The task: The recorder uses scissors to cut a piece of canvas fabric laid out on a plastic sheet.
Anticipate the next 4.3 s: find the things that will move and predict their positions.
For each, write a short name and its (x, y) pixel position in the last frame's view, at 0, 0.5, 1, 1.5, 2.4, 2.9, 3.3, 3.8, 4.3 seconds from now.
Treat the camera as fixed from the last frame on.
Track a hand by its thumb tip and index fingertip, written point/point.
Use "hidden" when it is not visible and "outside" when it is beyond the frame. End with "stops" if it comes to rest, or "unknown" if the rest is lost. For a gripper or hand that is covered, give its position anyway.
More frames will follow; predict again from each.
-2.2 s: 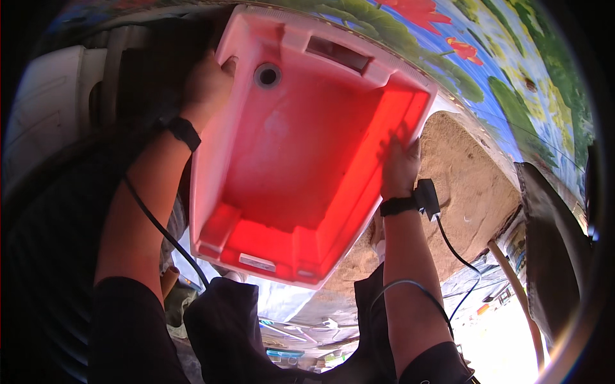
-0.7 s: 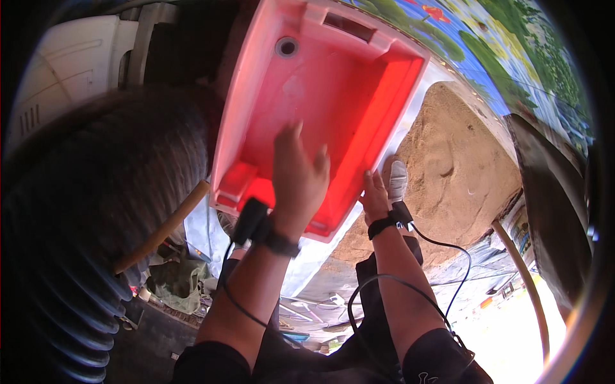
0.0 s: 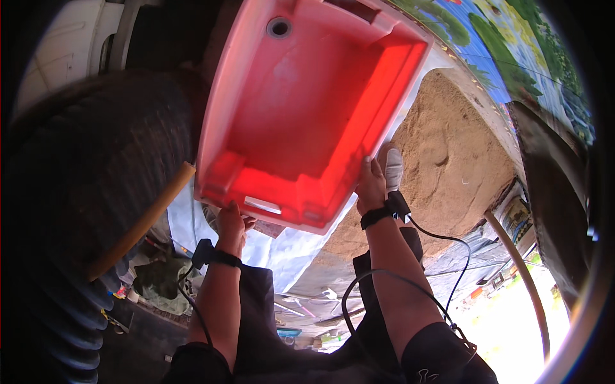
red plastic tub: (306, 108) (304, 111) (313, 126) stops
left hand: (233, 200)/(243, 202) (233, 203)/(243, 205) (237, 235)/(241, 235) (196, 304)/(197, 294) (141, 334)/(143, 323) (190, 372)/(188, 363) outside/(216, 379) outside/(213, 381) outside
right hand: (367, 159)/(360, 153) (369, 161)/(362, 155) (385, 181)/(381, 176) (382, 241)/(379, 225) outside/(377, 374) outside/(316, 379) outside/(367, 374) outside outside

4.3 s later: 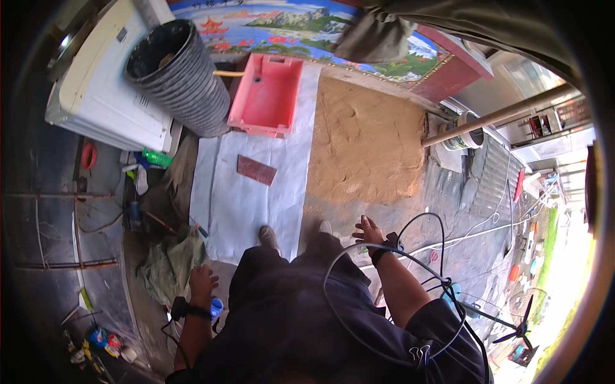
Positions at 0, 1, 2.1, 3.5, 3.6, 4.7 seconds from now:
left hand: (206, 267)/(204, 266) (293, 246)/(279, 246) (234, 267)/(231, 270) (199, 327)/(202, 327) (199, 327)/(202, 327) (170, 257)/(173, 260)
right hand: (363, 217)/(363, 217) (433, 230)/(427, 232) (375, 183)/(376, 187) (225, 209)/(235, 201) (222, 212)/(230, 205) (172, 201)/(175, 202)

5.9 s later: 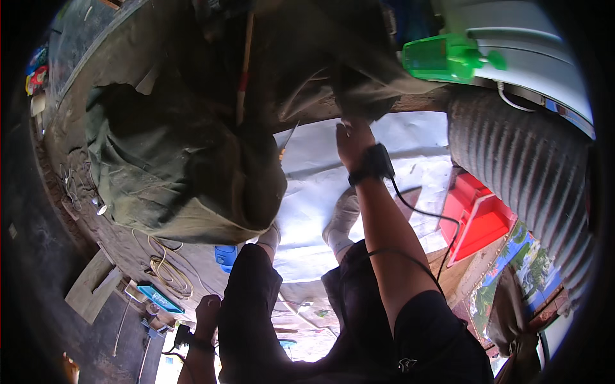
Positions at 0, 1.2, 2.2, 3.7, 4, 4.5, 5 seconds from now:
reddish-brown rectangular board: (399, 225) (399, 225) (399, 225) (359, 242) (324, 248) (273, 253) (291, 258)
dark olive canvas sheet: (322, 67) (358, 122) (358, 122) (358, 122) (358, 122) (356, 123) (362, 135)
left hand: (217, 300)/(216, 298) (312, 381)/(304, 373) outside (353, 256)/(350, 251) (322, 254)/(320, 248) (262, 269)/(257, 266) (340, 224)/(347, 215)
right hand: (341, 125)/(346, 119) (410, 353)/(411, 345) outside/(406, 381) (357, 264)/(373, 242) (358, 245)/(366, 229) (388, 213)/(390, 208) (387, 226)/(387, 224)

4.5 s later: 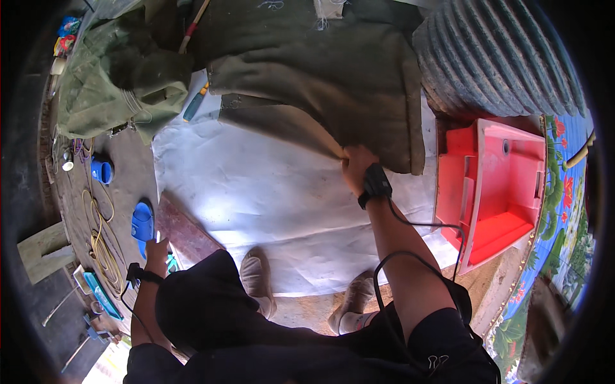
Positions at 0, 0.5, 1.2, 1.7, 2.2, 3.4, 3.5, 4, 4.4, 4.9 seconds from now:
dark olive canvas sheet: (315, 82) (322, 94) (318, 104) (318, 100) (317, 101) (316, 111) (310, 114) (303, 111) (319, 103) (316, 105)
teal-handled screwdriver: (200, 96) (200, 96) (200, 96) (208, 96) (209, 104) (193, 156) stops
left hand: (166, 244)/(162, 239) (260, 165)/(268, 142) (243, 157)/(246, 150) (204, 123)/(198, 107) (198, 129)/(193, 126) (249, 204)/(243, 189) (238, 220)/(226, 213) (259, 200)/(254, 186) (329, 222)/(334, 202) (331, 228)/(339, 202)
right hand: (348, 163)/(351, 153) (350, 188)/(349, 184) (323, 203)/(320, 185) (322, 210)/(314, 190) (320, 208)/(311, 188) (365, 198)/(363, 185) (378, 190)/(374, 182) (415, 171)/(417, 159) (427, 176)/(431, 165) (436, 149)/(437, 151)

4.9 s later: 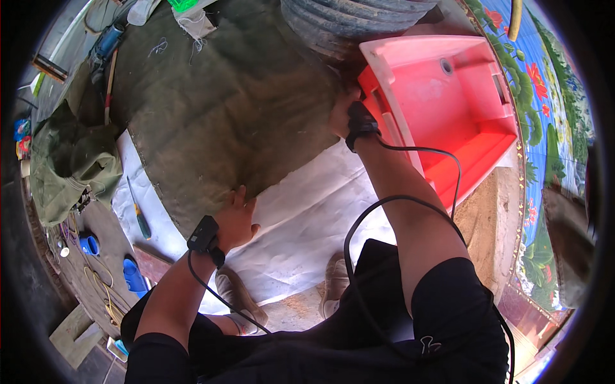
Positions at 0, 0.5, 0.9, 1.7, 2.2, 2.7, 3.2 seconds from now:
dark olive canvas sheet: (226, 113) (238, 103) (227, 108) (226, 110) (228, 110) (240, 104) (228, 107)
left hand: (257, 227)/(254, 199) (260, 223)/(258, 194) stops
right hand: (344, 100)/(347, 100) (336, 85)/(345, 85) (327, 92)/(333, 90) (341, 88)/(350, 81) (345, 81)/(345, 81) (347, 90)/(351, 88) (341, 90)/(344, 87)

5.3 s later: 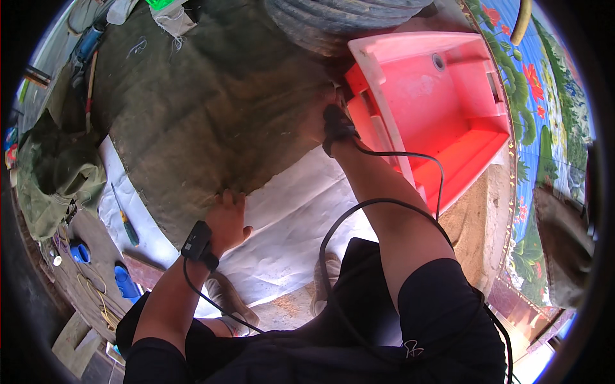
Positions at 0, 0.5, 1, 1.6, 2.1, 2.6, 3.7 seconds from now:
dark olive canvas sheet: (211, 113) (192, 121) (190, 122) (189, 122) (183, 132) (190, 136) (190, 136)
left hand: (249, 229)/(242, 195) (220, 220)/(220, 213) (219, 219)/(218, 217) (216, 221)/(216, 219) (220, 226)/(216, 218) (125, 264)/(125, 258) (151, 378)/(151, 372)
right hand: (322, 112)/(325, 93) (296, 122)/(299, 113) (299, 129)/(299, 129) (305, 144)/(306, 142) (276, 143)/(277, 136) (293, 142)/(288, 133) (238, 294)/(242, 260)

